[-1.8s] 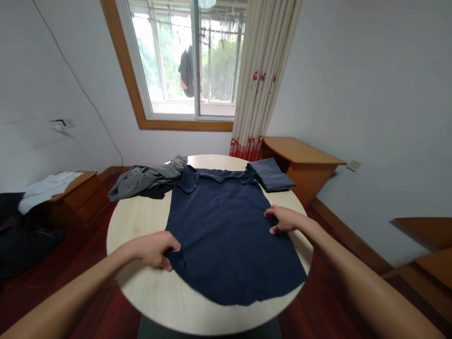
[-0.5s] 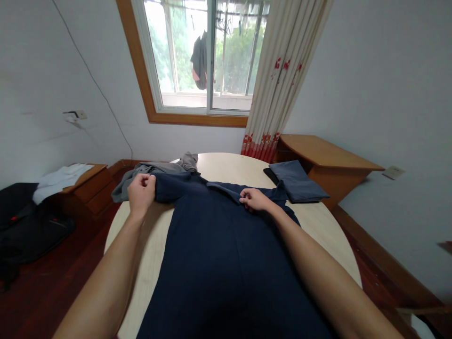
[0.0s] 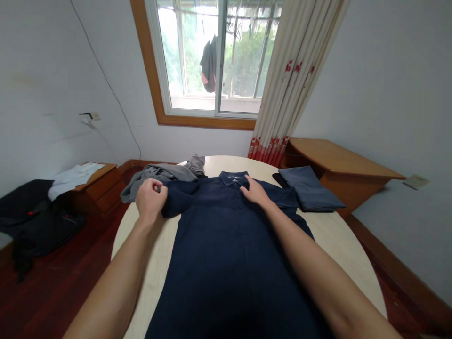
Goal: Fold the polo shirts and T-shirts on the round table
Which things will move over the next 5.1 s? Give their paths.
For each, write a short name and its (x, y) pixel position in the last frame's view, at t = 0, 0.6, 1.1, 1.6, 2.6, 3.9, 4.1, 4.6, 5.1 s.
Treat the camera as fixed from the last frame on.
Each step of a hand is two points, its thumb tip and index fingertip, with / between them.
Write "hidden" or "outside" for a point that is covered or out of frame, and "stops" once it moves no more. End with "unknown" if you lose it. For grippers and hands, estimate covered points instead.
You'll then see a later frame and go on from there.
navy short-sleeved collared shirt: (233, 243) (236, 247) (236, 251) (238, 251) (236, 252) (239, 254) (239, 252) (238, 249) (240, 254)
left hand: (163, 188)/(164, 186) (205, 216)/(196, 197) (206, 210)/(196, 199) (207, 212)/(197, 198) (173, 199)/(162, 192) (216, 209)/(208, 198) (219, 200)/(211, 190) (218, 198)/(211, 189) unknown
right hand: (242, 187)/(245, 175) (262, 198)/(263, 196) (280, 205)/(284, 200) (314, 188)/(309, 180) (259, 204)/(259, 198) (262, 206)/(261, 199) (262, 206)/(261, 199) (271, 200)/(268, 195) (313, 197)/(326, 196)

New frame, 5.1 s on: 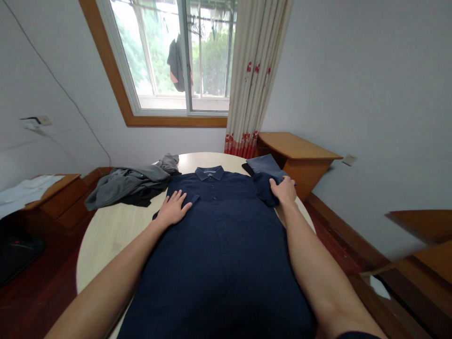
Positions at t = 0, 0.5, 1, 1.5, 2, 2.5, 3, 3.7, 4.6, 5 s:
navy short-sleeved collared shirt: (218, 240) (217, 240) (216, 239) (216, 240) (216, 240) (216, 240) (217, 240) (217, 240) (215, 223) (216, 230)
right hand: (272, 180)/(282, 177) (257, 175)/(260, 163) (233, 196)/(235, 188) (228, 196)/(230, 188) (235, 192)/(240, 185) (235, 192)/(240, 185) unknown

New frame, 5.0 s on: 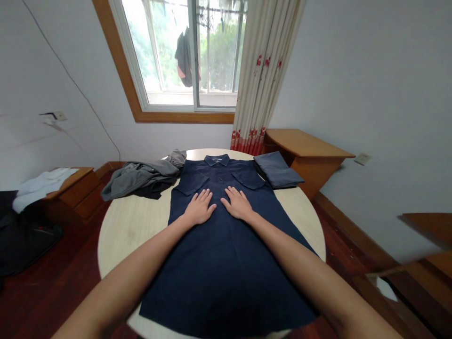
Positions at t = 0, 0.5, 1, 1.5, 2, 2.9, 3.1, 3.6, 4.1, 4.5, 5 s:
navy short-sleeved collared shirt: (223, 224) (225, 224) (227, 227) (238, 222) (238, 221) (237, 214) (235, 214) (228, 203) (232, 200) (232, 198) (228, 198)
left hand: (216, 206)/(213, 195) (185, 221)/(177, 209) (178, 255)/(174, 228) (251, 265)/(253, 254) (188, 177)/(189, 170) (213, 171)/(207, 165) (212, 170)/(207, 164) (204, 160)/(199, 157) (209, 179)/(204, 172) (215, 219)/(214, 204) (235, 262)/(236, 232)
right hand: (222, 199)/(225, 190) (243, 207)/(245, 198) (245, 207)/(246, 199) (246, 207)/(246, 200) (227, 227)/(222, 218) (236, 249)/(224, 250) (233, 245)/(222, 246) (225, 221)/(216, 222) (223, 223)/(218, 225) (226, 244)/(220, 243) (234, 219)/(228, 220)

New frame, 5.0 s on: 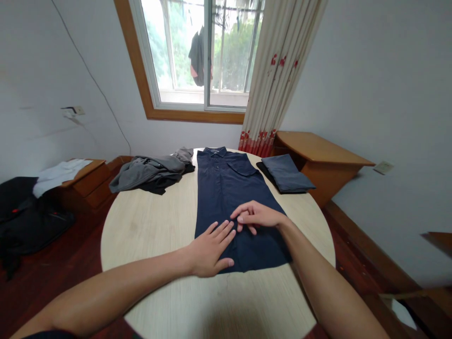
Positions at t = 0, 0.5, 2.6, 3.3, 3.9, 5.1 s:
navy short-sleeved collared shirt: (232, 198) (235, 200) (217, 200) (212, 198) (215, 200) (215, 214)
left hand: (235, 265)/(237, 234) (224, 236)/(226, 216) (236, 239)/(238, 239) (225, 258)/(226, 252) (233, 252)/(229, 248) (229, 227)/(230, 211)
right hand: (236, 220)/(230, 221) (269, 202)/(272, 199) (238, 159)/(239, 159) (214, 168)/(217, 165) (218, 187)/(222, 178) (221, 189)/(220, 182)

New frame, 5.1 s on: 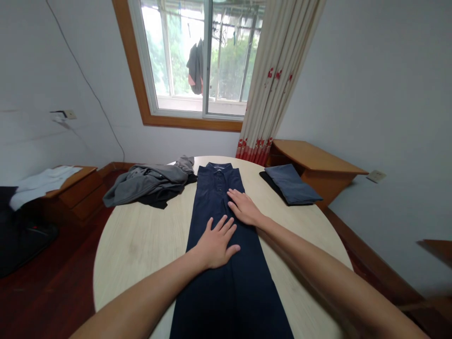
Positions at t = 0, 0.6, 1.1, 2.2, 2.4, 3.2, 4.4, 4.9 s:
navy short-sleeved collared shirt: (223, 230) (220, 219) (223, 222) (234, 216) (234, 221) (238, 222) (232, 214) (231, 218)
left hand: (241, 246)/(239, 227) (242, 247)/(240, 226) (241, 247)/(240, 226) (228, 238)/(223, 219) (221, 238)/(224, 228) (211, 230)/(216, 230) (207, 230)/(205, 206) (207, 250)/(209, 234)
right hand: (229, 202)/(225, 194) (225, 172)/(230, 169) (231, 185)/(231, 181) (233, 194)/(233, 187) (246, 205)/(243, 198) (262, 239)/(253, 232) (260, 218)/(267, 212) (264, 245)/(269, 238)

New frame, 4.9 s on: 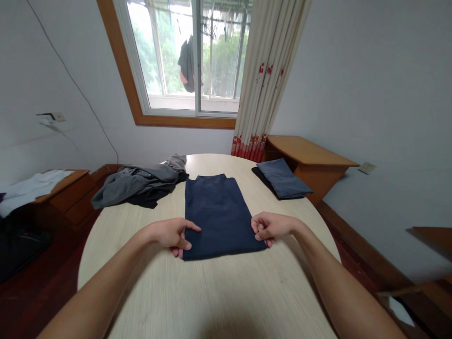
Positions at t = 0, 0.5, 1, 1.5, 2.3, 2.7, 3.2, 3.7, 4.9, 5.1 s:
navy short-sleeved collared shirt: (220, 215) (218, 214) (219, 215) (236, 265) (236, 265) (235, 268) (233, 258) (233, 250) (221, 221) (222, 221)
left hand: (195, 248)/(199, 232) (223, 239)/(221, 219) (200, 216)/(199, 205) (201, 224)/(198, 222) (193, 207)/(192, 206) (222, 234)/(219, 215) (211, 219)/(207, 203) (227, 237)/(227, 219) (181, 229)/(196, 213) (188, 242)/(205, 219)
right hand: (253, 240)/(258, 233) (218, 226)/(217, 210) (235, 211)/(234, 204) (246, 214)/(247, 211) (246, 203)/(246, 195) (220, 226)/(217, 208) (228, 211)/(227, 197) (236, 200)/(236, 190) (251, 213)/(242, 201) (253, 228)/(240, 210)

